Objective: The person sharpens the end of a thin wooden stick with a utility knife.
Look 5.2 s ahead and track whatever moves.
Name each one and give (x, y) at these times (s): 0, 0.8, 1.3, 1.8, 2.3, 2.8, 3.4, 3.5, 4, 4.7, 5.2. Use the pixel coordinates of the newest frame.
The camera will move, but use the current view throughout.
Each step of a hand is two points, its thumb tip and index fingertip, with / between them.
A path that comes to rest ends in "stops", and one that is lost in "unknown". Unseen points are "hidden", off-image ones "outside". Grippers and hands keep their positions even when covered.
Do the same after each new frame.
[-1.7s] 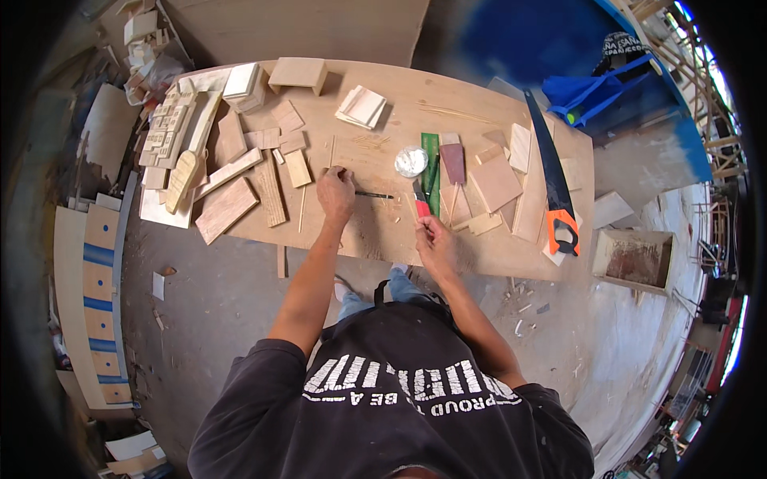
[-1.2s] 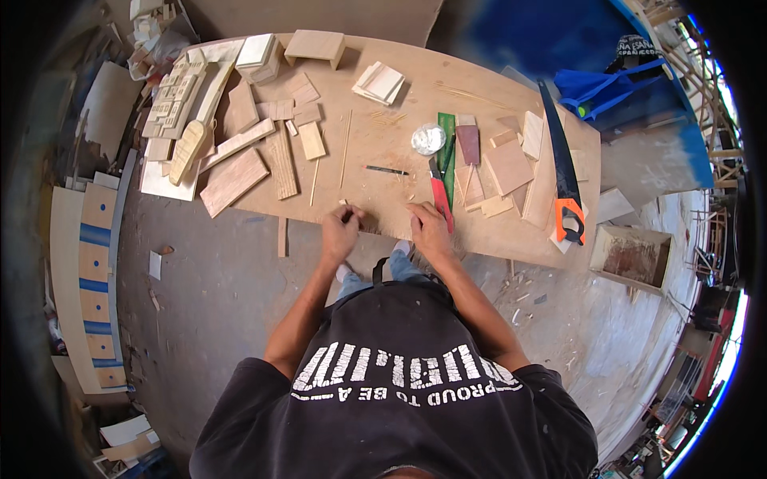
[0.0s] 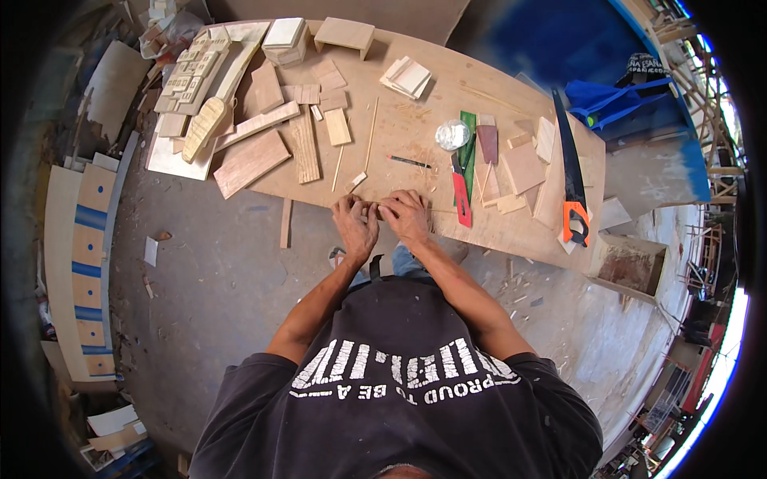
thin stick with small wooden block tip: (357, 182) (358, 181) (371, 204) (374, 203) (376, 205) (346, 170) (342, 168) (342, 168) (366, 200) (375, 200) (344, 181)
left hand: (374, 207)/(368, 205) (355, 189)/(353, 184) (370, 209)/(368, 206) (372, 209)/(370, 205) (374, 210)/(374, 207) (343, 177)/(339, 173) (344, 180)/(337, 182) (342, 175)/(336, 176) (361, 201)/(358, 198) (372, 207)/(372, 204) (354, 190)/(339, 174)

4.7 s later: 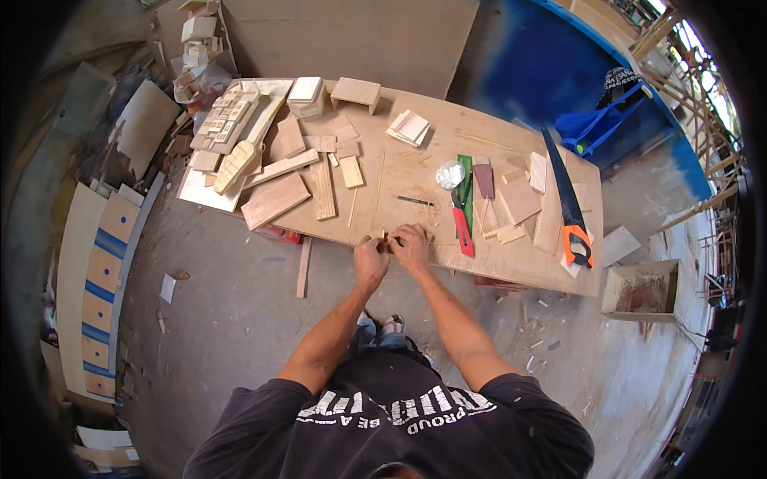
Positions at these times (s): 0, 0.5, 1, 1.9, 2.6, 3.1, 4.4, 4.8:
red utility knife: (461, 226) (461, 226) (461, 226) (403, 265) (395, 259) (395, 260) (393, 258) (395, 271)
thin stick with small wooden block tip: (385, 238) (357, 220) hidden hidden hidden hidden hidden hidden
left hand: (383, 245)/(382, 242) (366, 229)/(353, 215) (387, 241)/(353, 210) stops
right hand: (391, 240)/(392, 238) (393, 241)/(394, 239) (392, 242)/(393, 239) (407, 269)/(394, 283) (398, 266)/(390, 278) (397, 265)/(391, 276) (395, 260)/(393, 274) (396, 273)/(392, 283)

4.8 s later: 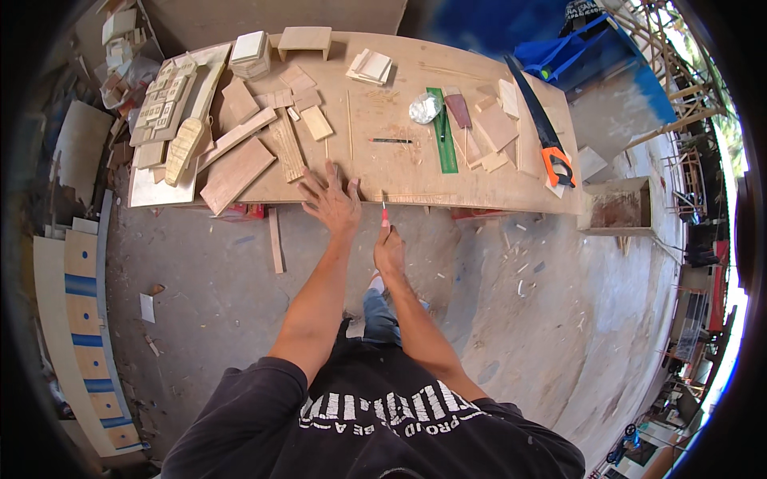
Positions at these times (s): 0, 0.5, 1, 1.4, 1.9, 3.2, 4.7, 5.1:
red utility knife: (385, 219) (384, 217) (386, 213) (395, 215) (388, 220) (395, 200) (387, 219) (386, 214)
left hand: (355, 182)/(327, 161) (373, 206)/(377, 196) (373, 209)/(376, 203) (374, 205)/(378, 201) (374, 200)/(377, 197) (374, 201)/(380, 197) (371, 205)/(375, 200) (372, 197)/(372, 193)
right hand: (386, 221)/(382, 233) (385, 221)/(383, 232) (386, 215)/(382, 226) (397, 213)/(384, 231) (388, 217)/(383, 230) (397, 202)/(385, 221) (385, 217)/(386, 230) (386, 213)/(386, 226)

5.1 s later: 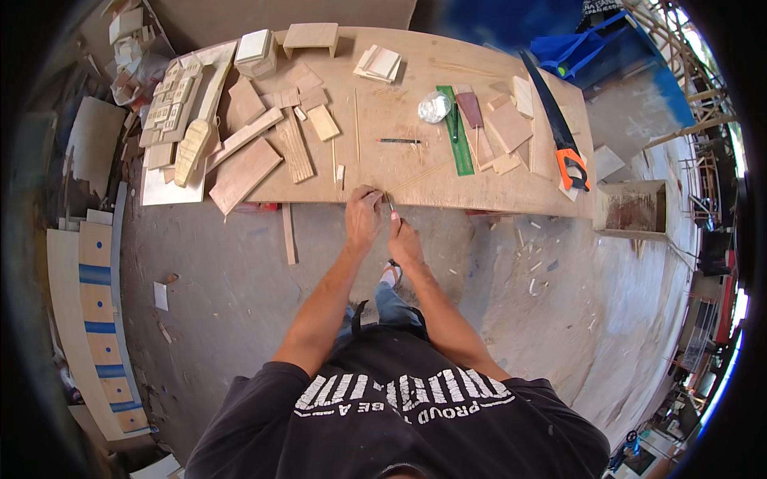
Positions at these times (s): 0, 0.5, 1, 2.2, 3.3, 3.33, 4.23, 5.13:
red utility knife: (393, 214) (393, 216) (395, 217) (390, 217) (390, 213) (391, 212) (408, 203) (398, 209)
long thin wooden stick: (417, 200) (414, 180) (414, 173) (390, 171) (388, 170) (390, 170) (400, 174) (429, 193)
left hand: (378, 197)/(378, 193) (374, 199)/(375, 193) (378, 202)/(375, 191) (363, 199)/(353, 199) (360, 193)/(361, 198) (360, 193)/(361, 198) (366, 196)/(367, 195) (387, 192)/(390, 186)
right hand: (392, 214)/(393, 226) (395, 214)/(393, 228) (394, 212)/(396, 226) (390, 215)/(393, 226) (389, 210)/(402, 222) (390, 210)/(402, 222) (410, 204)/(408, 211) (400, 209)/(395, 225)

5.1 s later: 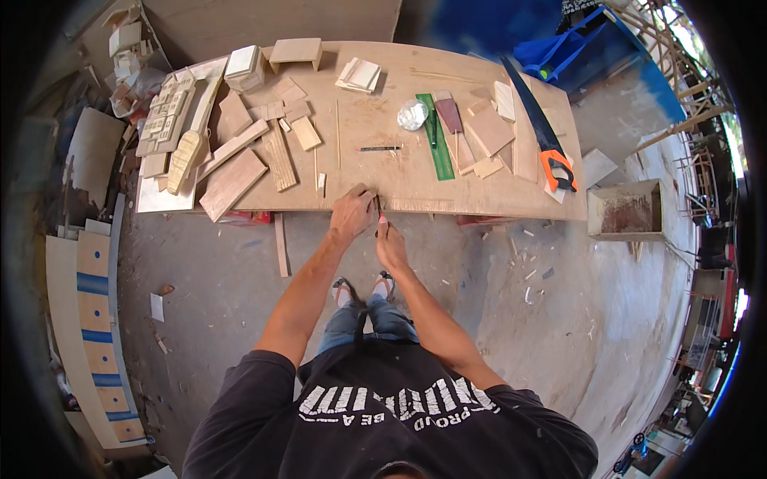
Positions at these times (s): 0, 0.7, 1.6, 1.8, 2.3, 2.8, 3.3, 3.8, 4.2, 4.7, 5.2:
red utility knife: (381, 217) (383, 217) (392, 216) (386, 223) (381, 225) (380, 219) (384, 221) (381, 226) (382, 219) (381, 207) (392, 170)
left hand: (370, 200)/(373, 194) (371, 202)/(377, 198) (373, 197)/(373, 196) (371, 204)/(373, 201) (370, 206)/(374, 201) (371, 204)/(373, 201) (370, 202)/(371, 200) (370, 203)/(372, 201) (364, 197)/(365, 194) (361, 217)/(365, 212) (343, 212)/(345, 214)
right hand: (382, 216)/(379, 232) (383, 217)/(377, 231) (394, 214)/(389, 228) (384, 223)/(383, 237) (380, 226)/(381, 239) (379, 217)/(381, 228) (385, 221)/(383, 235) (381, 225)/(382, 236) (380, 219)/(381, 227) (366, 216)/(367, 219) (376, 186)/(375, 189)

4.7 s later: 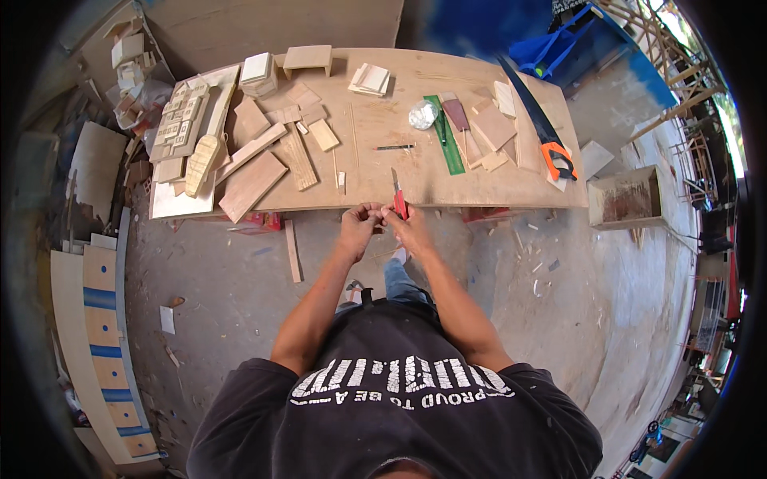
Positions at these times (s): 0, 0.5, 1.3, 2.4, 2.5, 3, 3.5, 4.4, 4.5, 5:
red utility knife: (399, 201) (405, 167) (416, 124) (454, 316) (448, 316) (421, 263) (425, 262) (458, 231) (446, 224) (416, 174)
short thin wooden stick piece: hidden hidden hidden hidden hidden (384, 247) (396, 240) (429, 250) (421, 244) (402, 185)
left hand: (380, 212)/(382, 208) (361, 208)/(363, 210) (318, 334)/(317, 335) (342, 305)/(339, 304) (351, 298)/(349, 298) (380, 250)/(379, 247) (392, 245)/(393, 239) (428, 261)/(433, 252) (422, 256)/(426, 247) (408, 191)/(410, 193)
right hand: (386, 210)/(387, 213) (391, 182)/(390, 186) (401, 134)/(403, 140) (448, 316)/(441, 320) (443, 314)/(435, 318) (418, 262)/(415, 266) (420, 260)/(419, 264) (438, 230)/(436, 228) (429, 224)/(428, 222) (407, 182)/(409, 180)

